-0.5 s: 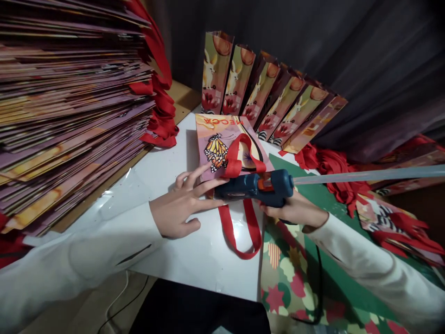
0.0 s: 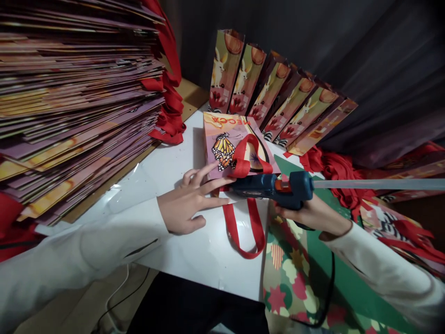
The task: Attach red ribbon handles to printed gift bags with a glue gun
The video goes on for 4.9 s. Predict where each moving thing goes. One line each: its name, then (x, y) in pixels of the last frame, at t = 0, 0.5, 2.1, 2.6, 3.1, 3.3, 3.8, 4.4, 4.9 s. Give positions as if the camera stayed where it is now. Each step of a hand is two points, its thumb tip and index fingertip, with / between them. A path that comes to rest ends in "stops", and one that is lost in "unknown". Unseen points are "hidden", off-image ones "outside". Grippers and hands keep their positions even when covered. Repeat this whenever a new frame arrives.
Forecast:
blue hot glue gun: (278, 188) (293, 188) hidden (299, 199) (300, 201) (313, 199) (318, 206) (321, 195) (353, 223)
left hand: (200, 215)/(232, 204) (200, 215)/(231, 203) (204, 218)/(231, 205) (201, 216)/(233, 204) (201, 215)/(230, 204) (200, 215)/(231, 203) (202, 213)/(231, 203) (202, 214)/(232, 204) (219, 204)/(232, 202)
right hand: (278, 208)/(278, 202) (289, 205)/(289, 195) unknown

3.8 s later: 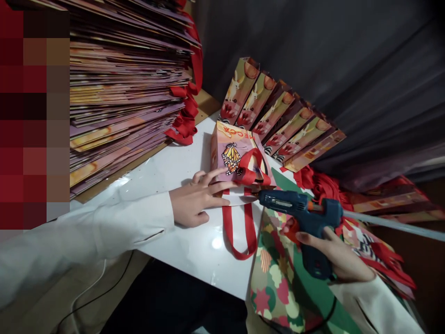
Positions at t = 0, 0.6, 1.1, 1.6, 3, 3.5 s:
blue hot glue gun: (307, 215) (310, 206) (333, 236) (320, 232) (314, 234) (314, 234)
left hand: (203, 211)/(230, 205) (203, 212)/(232, 207) (220, 205)/(231, 205) (219, 194)/(230, 200) (227, 213)/(230, 198) (235, 195)/(234, 190)
right hand: (294, 232)/(302, 233) (306, 231)/(304, 215) (322, 243)/(320, 242) (310, 235)/(319, 251) (254, 211)/(246, 203) (245, 196)/(238, 190)

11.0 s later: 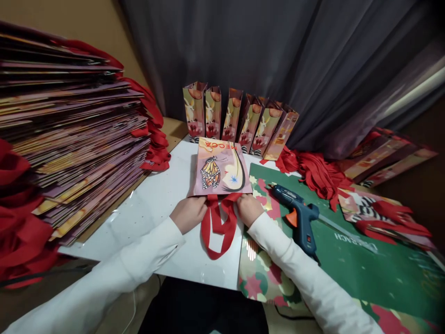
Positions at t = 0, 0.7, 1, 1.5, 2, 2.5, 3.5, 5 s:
pink butterfly gift bag with red handles: (220, 172) (218, 173) (223, 175) (228, 182) (229, 182) (236, 182) (237, 171) (229, 182)
left hand: (203, 204)/(204, 205) (196, 184)/(191, 194) (214, 194)/(210, 201) (206, 191)/(203, 201) (204, 191)/(202, 200) (216, 193)/(230, 189) (204, 210)/(212, 183) (182, 234)/(188, 234)
right hand: (239, 202)/(235, 204) (237, 187)/(238, 193) (232, 196)/(233, 201) (239, 198)/(240, 202) (253, 193)/(252, 205) (254, 193)/(249, 197) (251, 192)/(233, 186) (243, 203)/(231, 201)

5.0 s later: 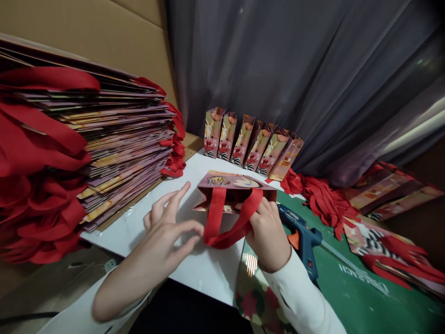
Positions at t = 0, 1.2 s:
pink butterfly gift bag with red handles: (236, 193) (237, 203)
left hand: (191, 233)/(195, 235) (207, 213)/(204, 221)
right hand: (248, 214)/(236, 210) (261, 228)/(250, 228)

